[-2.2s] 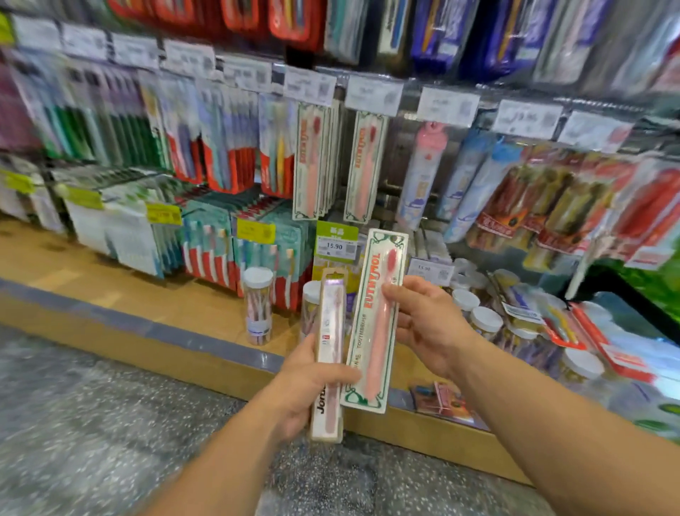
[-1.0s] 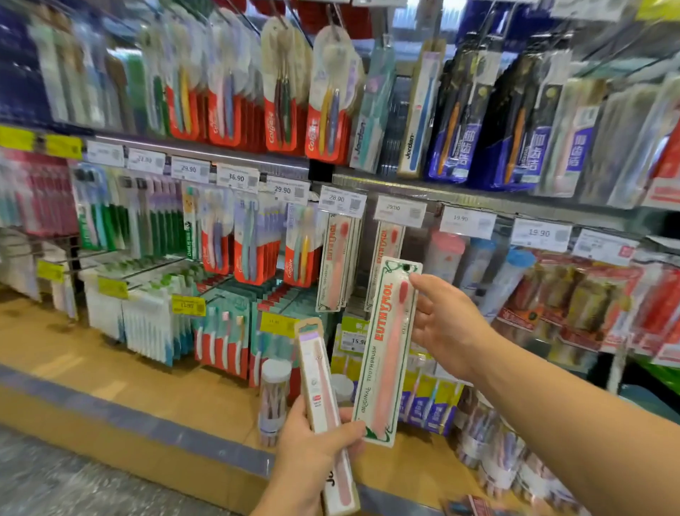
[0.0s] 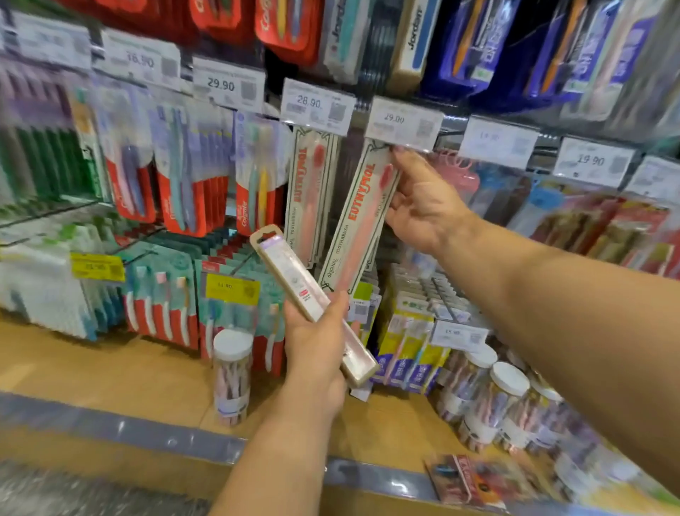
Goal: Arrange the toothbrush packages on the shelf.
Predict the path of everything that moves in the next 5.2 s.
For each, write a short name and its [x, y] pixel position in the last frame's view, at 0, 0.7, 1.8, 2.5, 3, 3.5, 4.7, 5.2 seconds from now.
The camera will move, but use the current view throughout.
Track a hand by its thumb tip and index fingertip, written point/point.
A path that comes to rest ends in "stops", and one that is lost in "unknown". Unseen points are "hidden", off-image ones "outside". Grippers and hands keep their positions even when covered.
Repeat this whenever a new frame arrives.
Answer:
white and green Euthymol toothbrush package: [359, 218] [365, 216] [393, 219] [374, 206] [381, 210] stops
slim Jordan pink toothbrush box: [313, 304] [311, 302] [350, 307] [346, 271] [338, 286] [352, 319] [638, 243] [615, 406]
left hand: [346, 290]/[309, 274] [344, 282]/[300, 280] [381, 292]/[345, 277] [346, 281]/[335, 258] [335, 313]/[325, 272] [349, 364]/[338, 327] [531, 367]/[555, 372] [580, 497]/[563, 466]
right hand: [386, 156]/[385, 153] [402, 148]/[390, 152] [396, 145]/[389, 138] [389, 152]/[389, 148] [398, 201]/[401, 207] [363, 257]/[358, 246] outside [656, 352]/[647, 320]

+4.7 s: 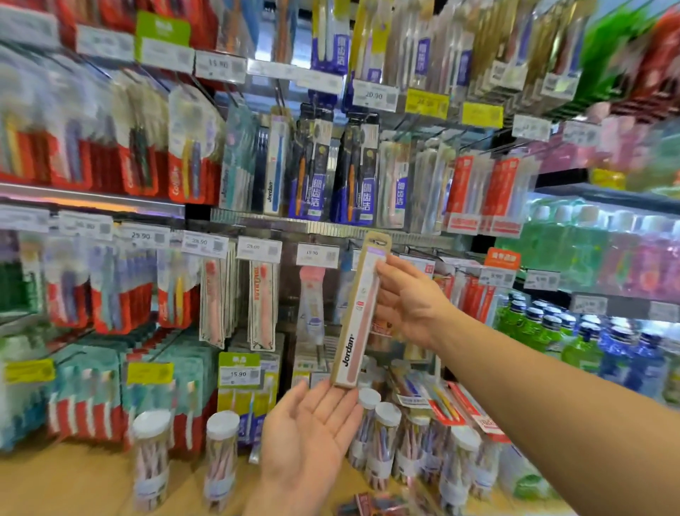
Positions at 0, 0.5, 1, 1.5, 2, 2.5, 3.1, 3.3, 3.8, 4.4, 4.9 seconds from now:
slim Jordan pink toothbrush box: [360, 310] [375, 403] [353, 360] [327, 311] [296, 253] [118, 329] [108, 369] [192, 370] [355, 368] [455, 400] [397, 318]
left hand: [306, 384]/[336, 387] [363, 466]/[359, 450] unknown
right hand: [373, 266]/[370, 260] [384, 366]/[384, 349] unknown

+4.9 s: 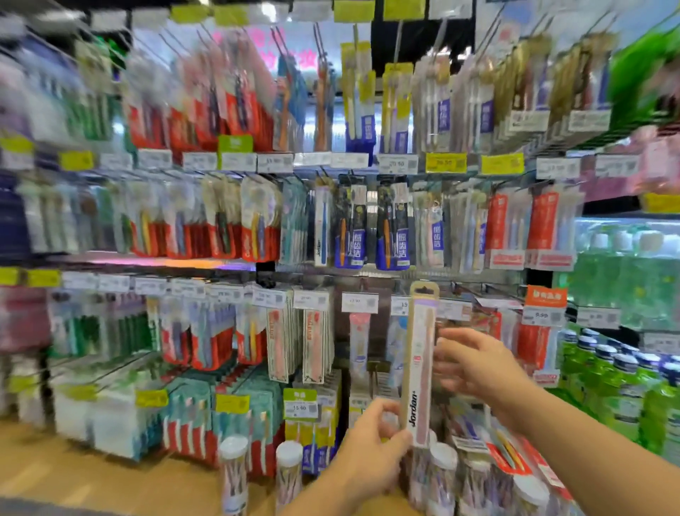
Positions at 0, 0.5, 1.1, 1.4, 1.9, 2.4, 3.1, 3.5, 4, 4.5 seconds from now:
slim Jordan pink toothbrush box: [420, 365] [318, 304] [410, 366] [462, 393] [473, 462] [468, 495] [226, 441] [109, 414] [71, 353] [68, 365]
left hand: [411, 434]/[408, 419] [326, 373]/[320, 358] [408, 435]/[406, 420] [460, 456]/[454, 443] outside outside outside [86, 512]/[78, 497] [54, 443]/[43, 427] [30, 464]/[32, 440]
right hand: [433, 342]/[432, 337] [336, 372]/[337, 366] [418, 440]/[421, 441] [464, 477]/[472, 476] outside outside outside outside [61, 452]/[51, 446] [52, 441]/[47, 450]

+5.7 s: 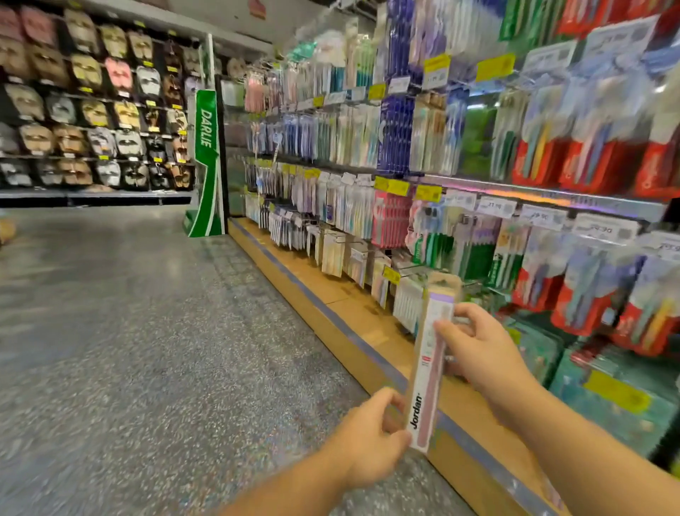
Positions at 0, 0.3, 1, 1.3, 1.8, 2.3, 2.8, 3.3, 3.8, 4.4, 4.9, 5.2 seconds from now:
slim Jordan pink toothbrush box: [431, 363] [348, 326] [317, 135] [295, 80] outside outside outside outside outside hidden hidden outside
left hand: [410, 433]/[411, 417] [333, 373]/[335, 360] [311, 142]/[315, 146] [295, 71]/[304, 68] outside outside outside outside outside unknown
right hand: [435, 317]/[429, 314] [354, 296]/[357, 289] [328, 112]/[325, 109] [306, 65]/[311, 68] outside outside outside outside outside unknown

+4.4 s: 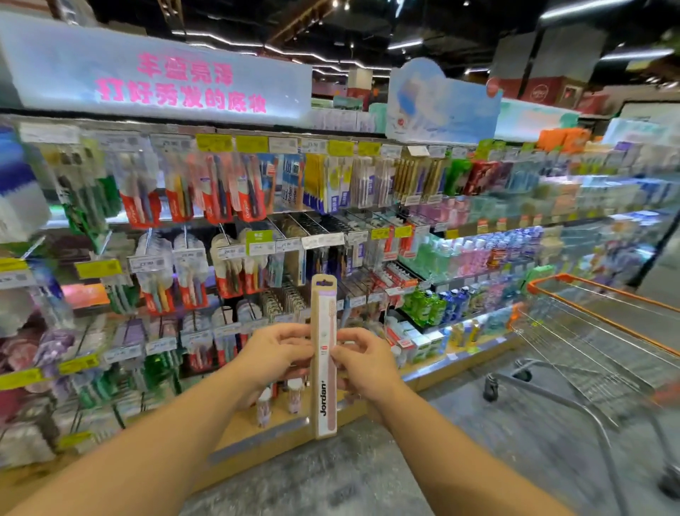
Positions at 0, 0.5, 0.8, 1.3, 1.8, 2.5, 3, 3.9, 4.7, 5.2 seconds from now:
slim Jordan pink toothbrush box: [324, 356] [336, 352] [298, 357] [242, 392] [268, 421] [328, 448] [356, 445] [376, 441] [400, 402] [385, 378]
left hand: [316, 352]/[322, 336] [333, 354]/[331, 338] [299, 358]/[293, 343] [237, 400]/[231, 379] [265, 437]/[259, 421] [330, 457]/[323, 440] [355, 443]/[345, 426] [371, 431]/[368, 414] [397, 402]/[391, 374] [381, 375]/[375, 348]
right hand: [331, 351]/[328, 343] [340, 350]/[340, 342] [305, 353]/[300, 345] [248, 394]/[244, 386] [271, 425]/[272, 417] [336, 451]/[334, 444] [358, 444]/[356, 435] [383, 449]/[374, 445] [406, 409]/[393, 397] [390, 384]/[382, 377]

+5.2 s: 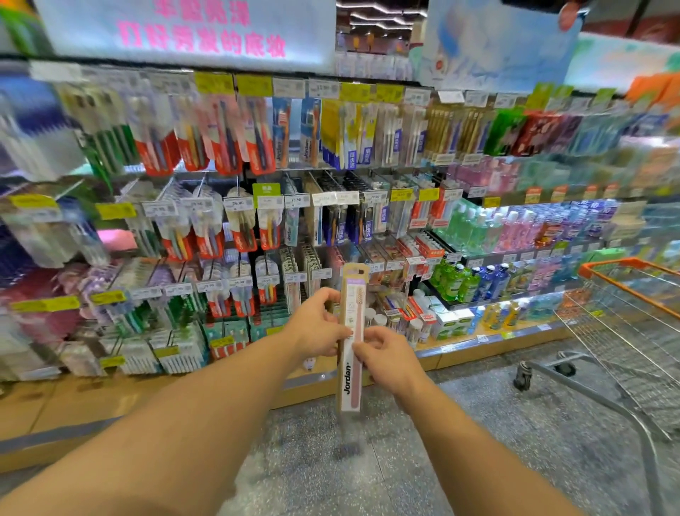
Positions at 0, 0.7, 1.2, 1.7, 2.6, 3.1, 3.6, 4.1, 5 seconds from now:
slim Jordan pink toothbrush box: [352, 338] [282, 308] [287, 310] [323, 309] [326, 263] [321, 259] [320, 279] [333, 289] [296, 241]
left hand: [345, 334]/[346, 306] [280, 305]/[279, 273] [282, 306]/[282, 274] [320, 302]/[314, 274] [325, 263]/[327, 251] [320, 262]/[319, 252] [321, 286]/[322, 282] [333, 292]/[334, 285] [297, 244]/[296, 234]
right hand: [356, 345]/[351, 337] [288, 315]/[280, 307] [292, 317]/[290, 317] [344, 275]/[339, 272] [331, 227]/[328, 232] [319, 230]/[320, 235] [319, 247]/[318, 251] [334, 255]/[331, 259] [308, 234]/[323, 229]

